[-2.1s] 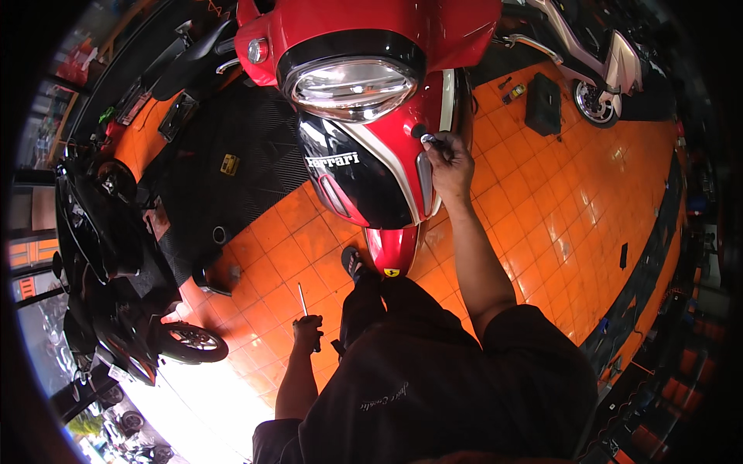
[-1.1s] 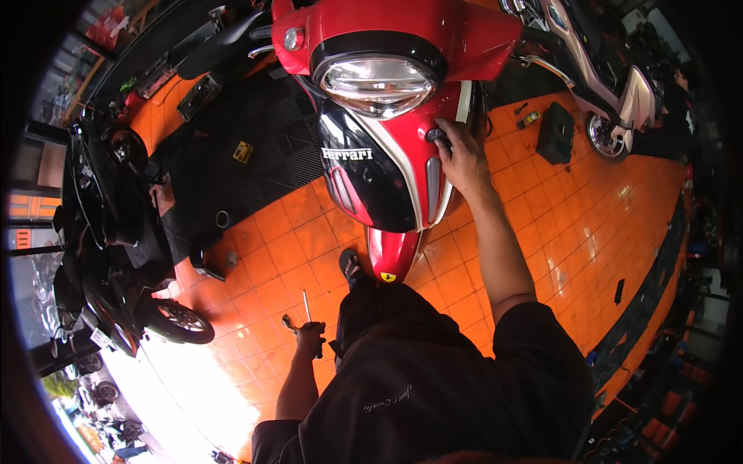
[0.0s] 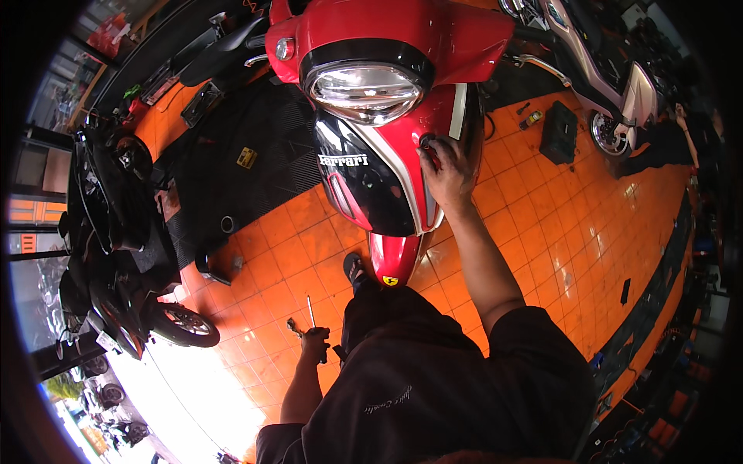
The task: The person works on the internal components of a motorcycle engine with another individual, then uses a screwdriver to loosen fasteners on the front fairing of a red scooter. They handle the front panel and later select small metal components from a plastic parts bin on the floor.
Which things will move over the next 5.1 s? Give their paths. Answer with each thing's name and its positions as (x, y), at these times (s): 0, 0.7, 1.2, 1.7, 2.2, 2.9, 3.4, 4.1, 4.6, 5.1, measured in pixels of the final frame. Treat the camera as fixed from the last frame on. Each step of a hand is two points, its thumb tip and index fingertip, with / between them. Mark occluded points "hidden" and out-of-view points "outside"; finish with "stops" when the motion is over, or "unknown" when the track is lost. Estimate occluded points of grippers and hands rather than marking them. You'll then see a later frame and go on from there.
screwdriver with dark handle: (315, 328) (315, 319) (313, 323) (312, 334) (332, 321) (307, 302) (311, 312) (310, 268) (393, 227) (440, 244)
small round silver emblem cap: (426, 142) (422, 143) (430, 145) (437, 146) (443, 148) (451, 144) (447, 144) (435, 169) (469, 214) (483, 249)
left hand: (328, 329)/(326, 330) (328, 324)/(326, 324) (328, 329)/(324, 328) (325, 335)/(323, 337) (343, 321)/(343, 323) (317, 302)/(317, 305) (321, 312)/(321, 315) (325, 272)/(323, 271) (429, 242)/(426, 227) (473, 263)/(473, 240)
right hand: (424, 150)/(432, 141) (421, 147)/(427, 139) (507, 141)/(524, 112) (478, 99)/(485, 80) (430, 152)/(445, 128) (441, 150)/(451, 131) (437, 151)/(447, 137) (446, 175)/(440, 156) (487, 218)/(475, 197) (497, 255)/(488, 230)

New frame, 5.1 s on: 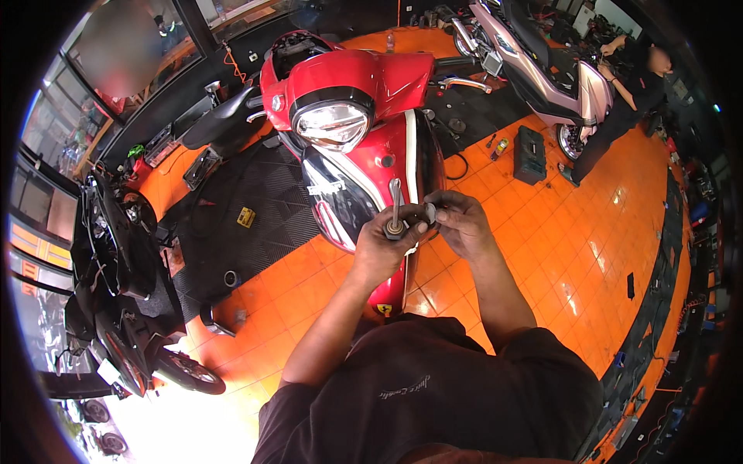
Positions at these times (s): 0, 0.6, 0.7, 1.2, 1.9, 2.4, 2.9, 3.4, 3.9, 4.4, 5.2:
screwdriver with dark handle: (396, 216) (387, 227) (384, 227) (371, 246) (361, 251) (326, 275) (312, 295) (308, 303) (320, 283) (316, 326) (240, 410)
small round silver emblem cap: (430, 212) (426, 218) (424, 218) (407, 234) (386, 247) hidden hidden hidden hidden hidden hidden
left hand: (424, 224)/(422, 210) (420, 231)/(419, 217) (419, 231)/(418, 219) (406, 244)/(403, 237) (390, 253)/(387, 248) (350, 271)/(349, 271) (331, 287)/(333, 289) (324, 295)/(327, 297) (338, 277)/(341, 283) (334, 324)/(336, 323) (247, 405)/(251, 400)
right hand: (441, 214)/(430, 199) (434, 222)/(426, 207) (431, 223)/(425, 208) (417, 235)/(408, 228) (393, 245)/(388, 242) (388, 184)/(390, 175) (369, 187)/(378, 167) (388, 165)/(391, 161) (384, 164)/(387, 161) (374, 315)/(374, 314) (288, 398)/(289, 382)

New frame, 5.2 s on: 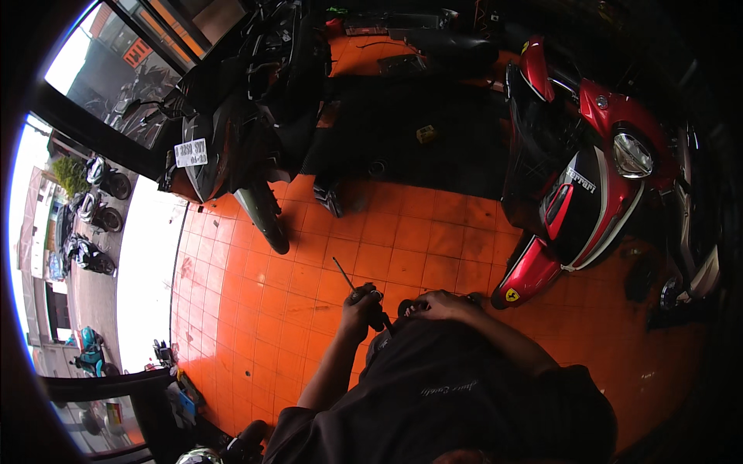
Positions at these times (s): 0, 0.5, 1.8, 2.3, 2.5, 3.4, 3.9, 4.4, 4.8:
screwdriver with dark handle: (356, 292) (378, 219) (432, 58) (416, 26) (416, 18) (398, 8) (378, 2) outside outside
small round silver emblem cap: hidden (406, 222) (445, 61) (429, 29) (426, 21) (408, 8) hidden hidden hidden
left hand: (373, 293)/(378, 290) (396, 217)/(403, 222) (444, 58)/(445, 66) (428, 27)/(426, 29) (426, 20)/(424, 21) (406, 7)/(407, 9) (384, 2)/(385, 3) outside outside/(379, 2)
right hand: (416, 312)/(421, 297) (421, 239)/(421, 235) (455, 67)/(455, 73) (436, 34)/(436, 42) (441, 30)/(439, 37) (479, 79)/(479, 82) (456, 46)/(459, 52) outside outside/(383, 1)

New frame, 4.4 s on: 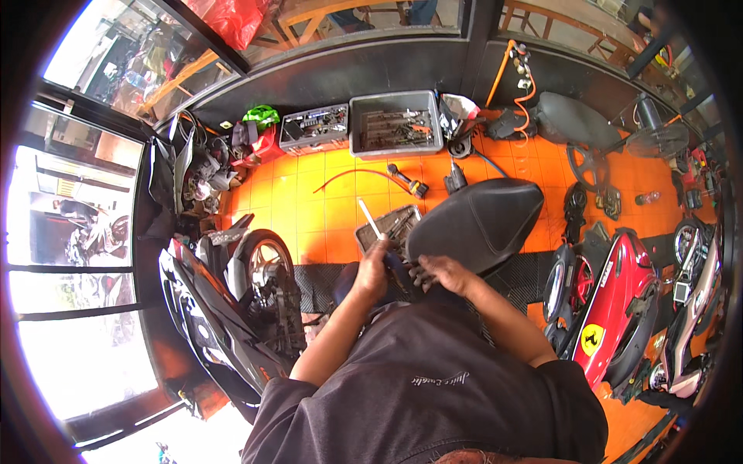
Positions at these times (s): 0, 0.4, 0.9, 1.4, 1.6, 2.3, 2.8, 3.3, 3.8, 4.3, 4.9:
screwdriver with dark handle: (382, 239) (349, 201) (388, 269) (384, 237) (391, 246) hidden hidden hidden hidden hidden hidden
left hand: (380, 237)/(394, 244) (352, 193)/(348, 203) (265, 162)/(271, 165) (317, 152)/(320, 157) (349, 165)/(351, 169) (368, 161)/(373, 165) (371, 154)/(374, 158) (368, 150)/(371, 154) (364, 148)/(367, 151) stops
right hand: (421, 259)/(413, 264) (353, 220)/(359, 216) (396, 245)/(399, 257) (379, 232)/(383, 238) (382, 250)/(384, 256) (392, 188)/(395, 192) (386, 149)/(388, 148) (377, 152)/(378, 152) (378, 146)/(381, 146) (364, 148)/(366, 147) (362, 132)/(363, 134)

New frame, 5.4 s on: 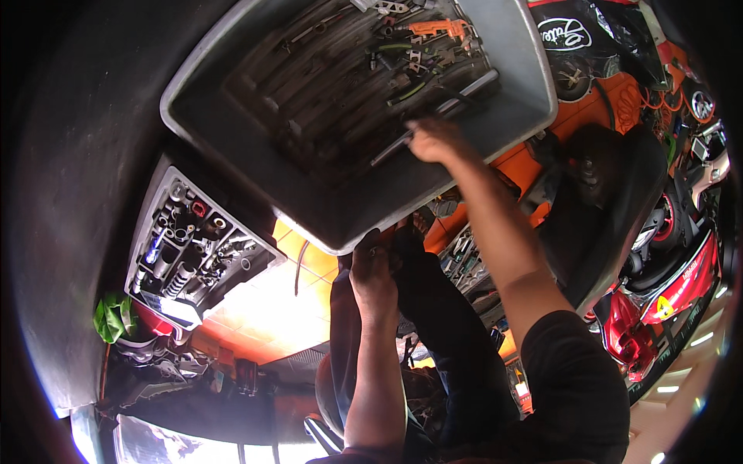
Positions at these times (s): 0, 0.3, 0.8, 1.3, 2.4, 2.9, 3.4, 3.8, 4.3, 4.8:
green and black pliers: (410, 68) (410, 68) (410, 68) (410, 68) (410, 68) (422, 92) (374, 292) (419, 264) (422, 264) (425, 267)
left hand: (380, 249)/(378, 233) (383, 249)/(385, 235) (383, 247)/(383, 234) (388, 259)/(392, 253) (395, 250)/(397, 247) (361, 251)/(368, 247) (333, 257)/(339, 246) (363, 255)/(368, 252) (382, 256)/(382, 247) (387, 258)/(388, 255)
right hand: (405, 138)/(409, 126) (399, 130)/(403, 127) (380, 138)/(382, 136) (371, 146)/(369, 136) (422, 157)/(429, 139) (424, 101)/(425, 96) (365, 327)/(367, 263) (427, 294)/(424, 267) (429, 293)/(428, 254) (433, 290)/(432, 252)

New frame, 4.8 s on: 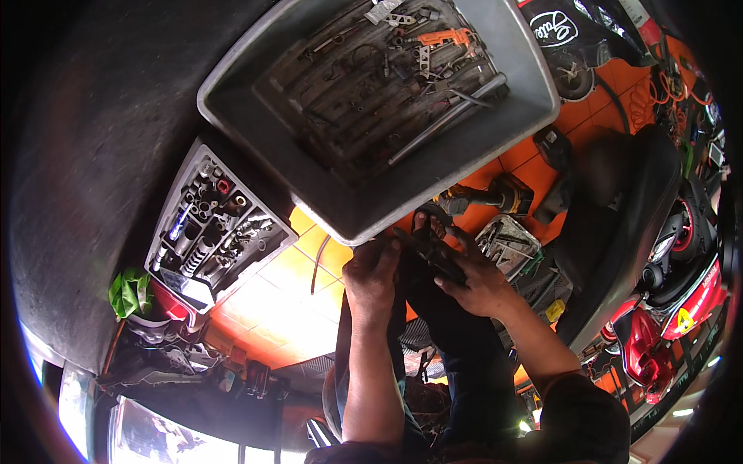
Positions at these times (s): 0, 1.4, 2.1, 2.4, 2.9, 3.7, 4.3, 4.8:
green and black pliers: (430, 252) (423, 258) (435, 224) (439, 194) hidden hidden hidden hidden
left hand: (394, 243)/(396, 242) (384, 239)/(380, 244) (392, 234)/(398, 247) (398, 237)/(406, 241) (361, 226)/(367, 211) outside (579, 462)/(569, 456) (559, 463)/(561, 459)
right hand: (440, 281)/(439, 241) (436, 283)/(417, 244) (467, 234)/(443, 210) (468, 199)/(442, 177) (410, 164)/(414, 132) outside outside/(549, 453) (558, 462)/(557, 457)

